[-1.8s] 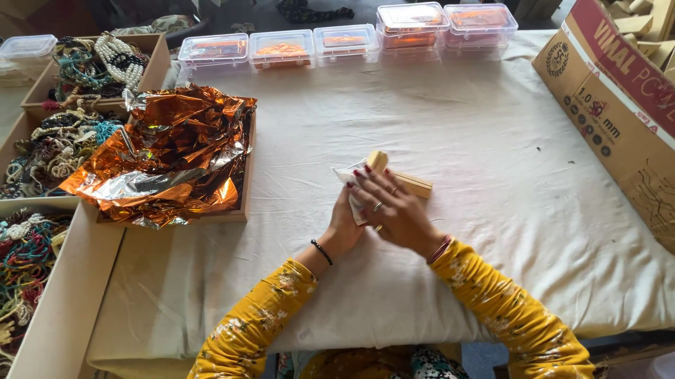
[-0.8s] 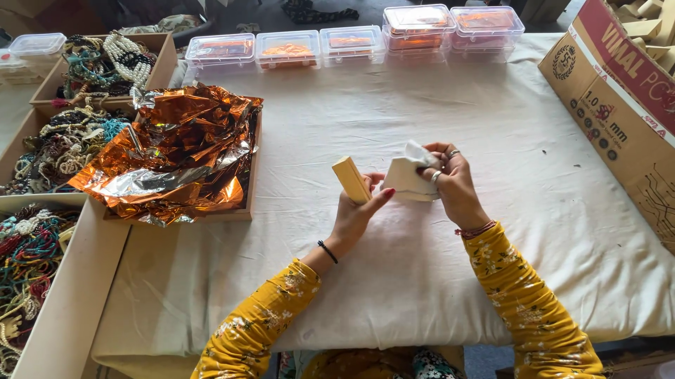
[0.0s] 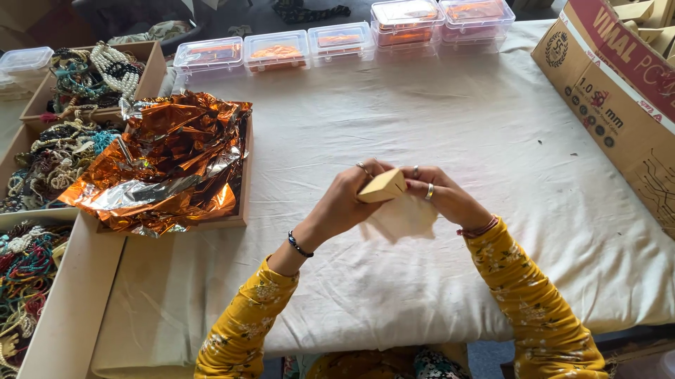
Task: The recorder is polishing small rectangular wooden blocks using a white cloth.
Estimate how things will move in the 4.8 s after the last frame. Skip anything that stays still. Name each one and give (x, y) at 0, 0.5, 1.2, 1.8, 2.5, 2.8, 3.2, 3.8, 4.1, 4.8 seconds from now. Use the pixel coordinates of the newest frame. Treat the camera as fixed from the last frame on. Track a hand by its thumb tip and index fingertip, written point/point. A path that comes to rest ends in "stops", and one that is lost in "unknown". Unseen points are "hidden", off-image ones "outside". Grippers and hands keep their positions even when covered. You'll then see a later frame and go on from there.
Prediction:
small rectangular wooden block: (382, 186) (373, 173) (353, 159) (358, 164) (339, 158) (336, 161) (335, 161) (335, 167) (358, 183) (372, 192)
white polishing cloth: (401, 214) (400, 212) (390, 199) (398, 199) (398, 189) (397, 188) (401, 181) (399, 182) (412, 173) (399, 190)
left hand: (392, 199)/(383, 180) (387, 197)/(374, 178) (378, 179)/(374, 180) (382, 180)/(379, 176) (372, 174)/(366, 172) (369, 175)/(358, 172) (369, 177)/(357, 173) (372, 178)/(362, 177) (353, 170)/(373, 180) (364, 179)/(377, 197)
right hand: (409, 183)/(389, 180) (415, 190)/(396, 178) (398, 191)/(388, 173) (387, 190)/(388, 174) (402, 184)/(385, 172) (385, 192)/(380, 171) (390, 181)/(386, 173) (385, 184)/(383, 175) (402, 174)/(395, 166) (389, 192)/(381, 185)

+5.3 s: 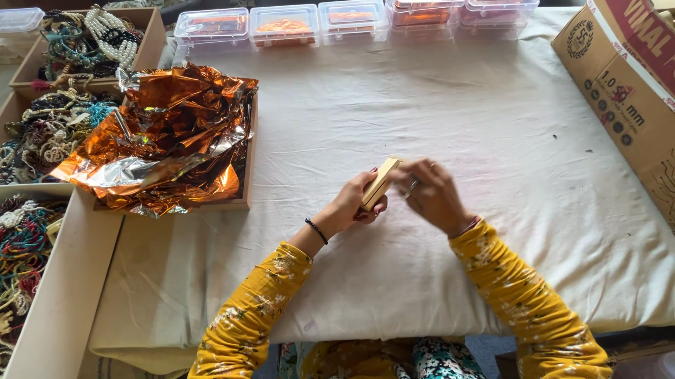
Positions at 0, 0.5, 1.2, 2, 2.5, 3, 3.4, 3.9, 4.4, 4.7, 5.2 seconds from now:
white polishing cloth: (406, 183) (409, 181) (402, 180) (429, 169) (421, 169) (406, 183) (406, 176) (416, 173) (414, 173) (415, 173) (403, 186)
left hand: (373, 169)/(382, 189) (375, 168)/(383, 190) (374, 166)/(378, 190) (371, 165)/(389, 172) (372, 164)/(386, 177) stops
right hand: (396, 183)/(391, 173) (396, 189)/(386, 179) (390, 187)/(385, 183) (415, 157)/(406, 150) (406, 168)/(403, 157) (397, 177)/(391, 169) (401, 171)/(398, 164) (405, 171)/(403, 162) (403, 169)/(398, 163) (404, 169)/(399, 161) (394, 179)/(391, 170)

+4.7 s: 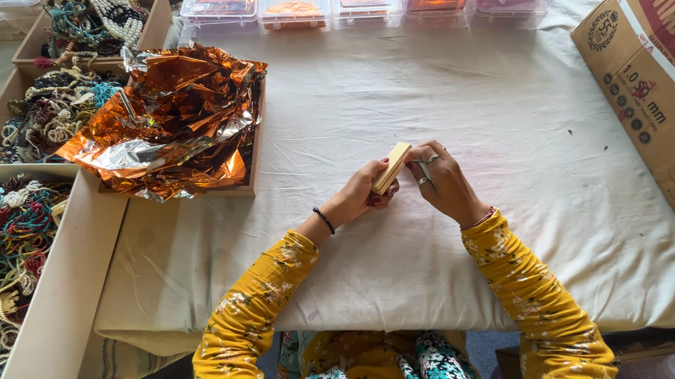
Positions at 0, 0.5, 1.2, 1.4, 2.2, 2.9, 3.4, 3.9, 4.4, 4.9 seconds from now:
small rectangular wooden block: (391, 168) (390, 167) (389, 166) (386, 166) (387, 171) (385, 169) (387, 168) (383, 171) (390, 159) (379, 182)
white polishing cloth: (423, 168) (410, 182) (411, 184) (419, 169) (431, 164) (425, 164) (451, 146) (398, 146) (378, 161) (387, 161)
left hand: (384, 161)/(392, 176) (385, 160)/(394, 176) (383, 160)/(386, 176) (381, 159)/(384, 179) (380, 161)/(379, 187) (380, 161)/(379, 186) (380, 163)/(390, 172) (365, 154)/(390, 171) (348, 163)/(376, 176) (358, 168)/(381, 175)
right hand: (413, 164)/(408, 156) (401, 174)/(399, 165) (395, 177)/(394, 169) (395, 173)/(394, 165) (407, 166)/(403, 159) (407, 164)/(405, 157) (459, 137)/(449, 131) (398, 168)/(391, 139) (386, 193)/(372, 165) (387, 177)/(382, 148)

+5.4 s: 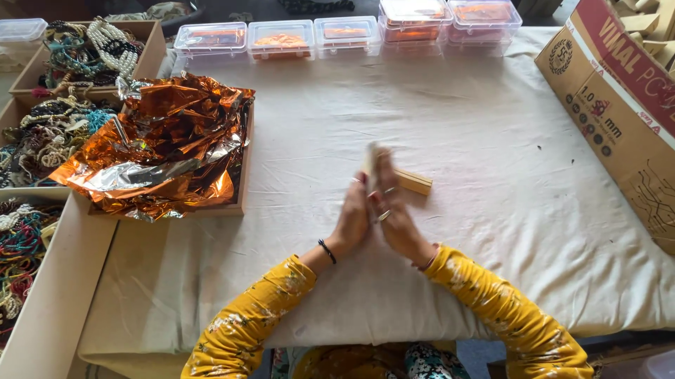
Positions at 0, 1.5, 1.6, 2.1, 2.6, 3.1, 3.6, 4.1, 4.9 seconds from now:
small rectangular wooden block: (369, 174) (388, 193) (367, 177) (391, 193) (386, 186) (390, 192) (391, 194) (390, 211) (373, 174)
white polishing cloth: (373, 172) (404, 154) (375, 177) (396, 160) (398, 183) (399, 174) (405, 163) (409, 166) (383, 174)
left hand: (359, 180)/(376, 170) (378, 196)/(381, 176) (379, 195)/(381, 171) (383, 188)/(384, 178) (381, 196)/(379, 165) (383, 201)/(383, 170) (394, 208)/(382, 176) (383, 203)/(394, 186) (370, 189)/(388, 182)
right hand: (378, 192)/(387, 154) (398, 186)/(409, 148) (383, 200)/(395, 157) (414, 165)/(403, 164) (386, 198)/(390, 180) (394, 192)/(403, 158) (408, 183)/(404, 157) (402, 187)/(415, 156) (379, 203)/(385, 165)

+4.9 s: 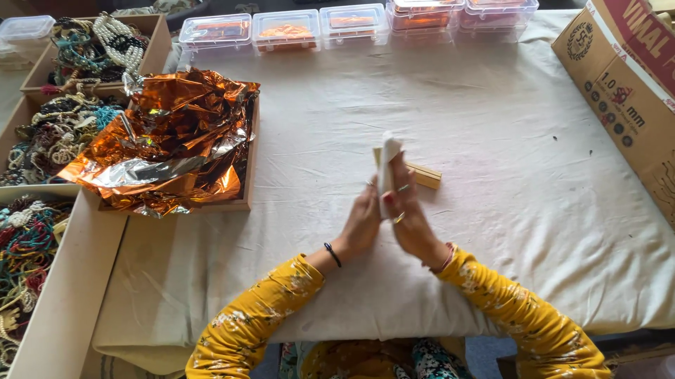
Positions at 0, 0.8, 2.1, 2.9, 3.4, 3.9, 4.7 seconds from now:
small rectangular wooden block: (378, 168) (355, 161) (366, 158) (371, 167) (374, 172) (377, 169) hidden
white polishing cloth: (387, 168) (373, 182) (378, 169) (400, 163) (384, 166) (391, 174) (392, 157)
left hand: (375, 184)/(393, 176) (365, 173)/(352, 150) (368, 173)/(362, 147) (384, 178)/(397, 171) (380, 181)/(383, 165) (371, 181)/(374, 158) (380, 191)/(391, 198)
right hand: (383, 198)/(390, 159) (366, 218)/(374, 174) (377, 211)/(380, 166) (399, 184)/(406, 160) (387, 195)/(397, 160) (384, 206)/(398, 165) (383, 199)/(406, 150)

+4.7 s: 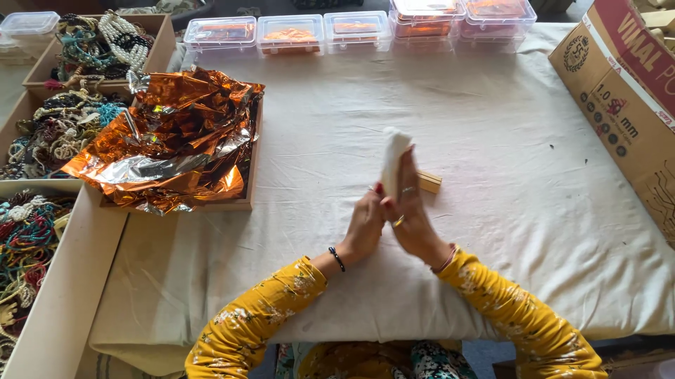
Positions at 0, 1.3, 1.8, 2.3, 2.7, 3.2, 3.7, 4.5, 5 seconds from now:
small rectangular wooden block: hidden (391, 178) (386, 173) (361, 174) (377, 180) (389, 201) (393, 190) (371, 167) (378, 193)
white polishing cloth: (393, 160) (406, 163) (399, 162) (377, 180) (390, 167) (392, 156) (394, 161) (357, 176) (389, 162)
left hand: (380, 193)/(390, 201) (378, 186)/(385, 167) (383, 184)/(389, 181) (366, 176)/(360, 157) (376, 183)/(375, 166) (385, 187)/(396, 178) (397, 194)/(399, 188) (345, 168)/(379, 177) (357, 167)/(387, 185)
right hand: (384, 201)/(407, 153) (389, 199)/(409, 166) (393, 204)/(402, 164) (375, 214)/(386, 173) (376, 208)/(388, 166) (398, 185)/(406, 152) (417, 169)/(408, 164) (360, 231)/(362, 181) (373, 212)/(375, 172)

